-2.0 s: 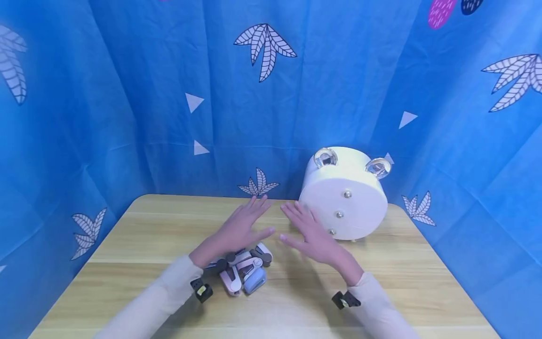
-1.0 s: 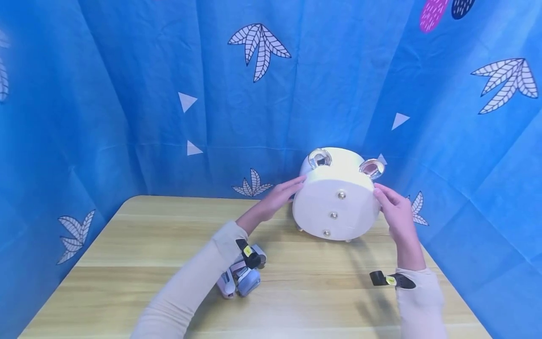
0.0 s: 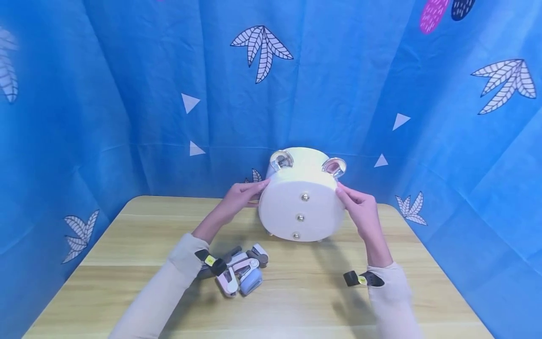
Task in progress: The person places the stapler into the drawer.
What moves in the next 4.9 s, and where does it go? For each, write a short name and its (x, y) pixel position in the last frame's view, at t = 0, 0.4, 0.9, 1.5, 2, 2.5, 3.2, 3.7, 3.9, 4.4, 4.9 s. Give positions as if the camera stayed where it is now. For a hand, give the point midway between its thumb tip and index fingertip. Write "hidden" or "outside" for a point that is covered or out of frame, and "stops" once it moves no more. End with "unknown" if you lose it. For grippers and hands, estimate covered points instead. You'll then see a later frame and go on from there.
white round drawer organizer with gold ears: (302, 193) (278, 191) (270, 190) stops
white arched drawer with gold knob: (305, 195) (280, 193) (273, 191) (273, 191) (273, 190) (273, 190) (274, 188) (274, 189) (274, 190) (273, 195) (273, 202)
white rectangular drawer with gold knob: (301, 218) (277, 216) (271, 214) (270, 212) (270, 213) (271, 213) (275, 212) (278, 214) (278, 214) (278, 214) hidden
left hand: (263, 183) (237, 183) (231, 181) (232, 182) (224, 183) (262, 201) (274, 194) (274, 194) (275, 195) (275, 205) (276, 216)
right hand: (335, 186) (309, 184) (301, 181) (301, 180) (305, 170) (299, 163) stops

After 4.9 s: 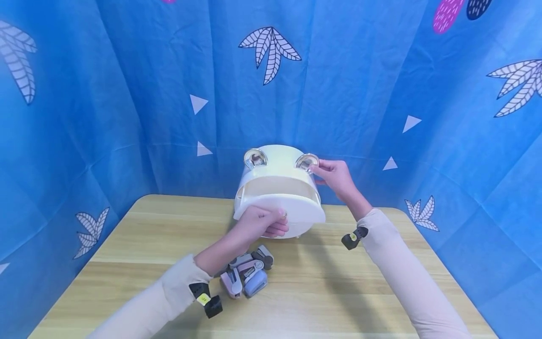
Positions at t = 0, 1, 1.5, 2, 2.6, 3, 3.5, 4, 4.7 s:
blue mini stapler: (256, 283) (256, 283) (256, 283) (261, 280) (262, 287) (261, 282) (257, 231) (256, 179) (263, 193)
left hand: (282, 218) (283, 235) (267, 275) (261, 280) (262, 288) (261, 283) (263, 230) (258, 177) (265, 193)

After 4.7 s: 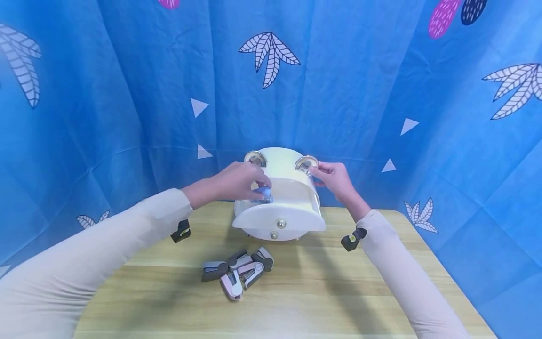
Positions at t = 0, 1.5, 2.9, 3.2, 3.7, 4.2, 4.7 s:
gray and white mini stapler: (215, 271) (215, 271) (215, 271) (215, 271) (213, 268) (215, 267) (209, 238)
left hand: (264, 194) (259, 195) (217, 244) (213, 261) (207, 275) (206, 273) (202, 240)

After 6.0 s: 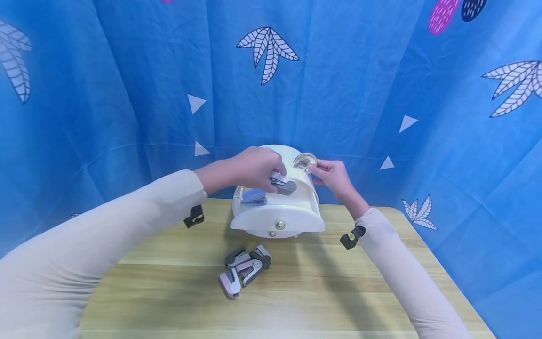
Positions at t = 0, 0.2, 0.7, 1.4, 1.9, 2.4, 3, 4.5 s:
white arched drawer with gold knob: (278, 214) (278, 214) (278, 214) (278, 214) (278, 214) (278, 214) (278, 214) (277, 200)
blue mini stapler: (254, 197) (254, 197) (254, 197) (254, 197) (254, 197) (254, 197) hidden (255, 186)
gray and white mini stapler: (284, 185) (288, 188) (288, 195) (287, 197) (286, 199) (286, 199) (286, 199) (288, 188)
left hand: (276, 186) (280, 189) (275, 196) (277, 199) (280, 194) (280, 184) (286, 215) (281, 218)

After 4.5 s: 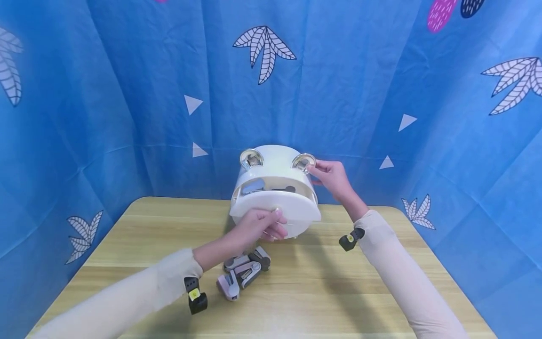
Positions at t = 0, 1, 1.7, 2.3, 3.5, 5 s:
white rectangular drawer with gold knob: hidden (280, 215) (276, 215) (275, 215) (274, 230) (274, 230)
left hand: (281, 219) (279, 201) (274, 221) (275, 220) (275, 244) (223, 288)

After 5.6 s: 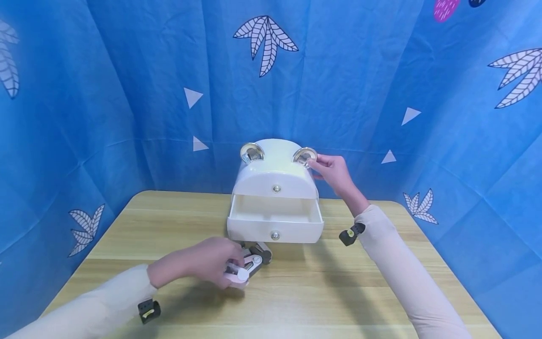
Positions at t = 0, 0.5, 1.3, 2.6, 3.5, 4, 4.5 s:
pink and white mini stapler: (237, 274) (253, 229) (259, 209) (250, 216) stops
left hand: (230, 280) (249, 236) (252, 213) (254, 211) (234, 203) (219, 235) (230, 257)

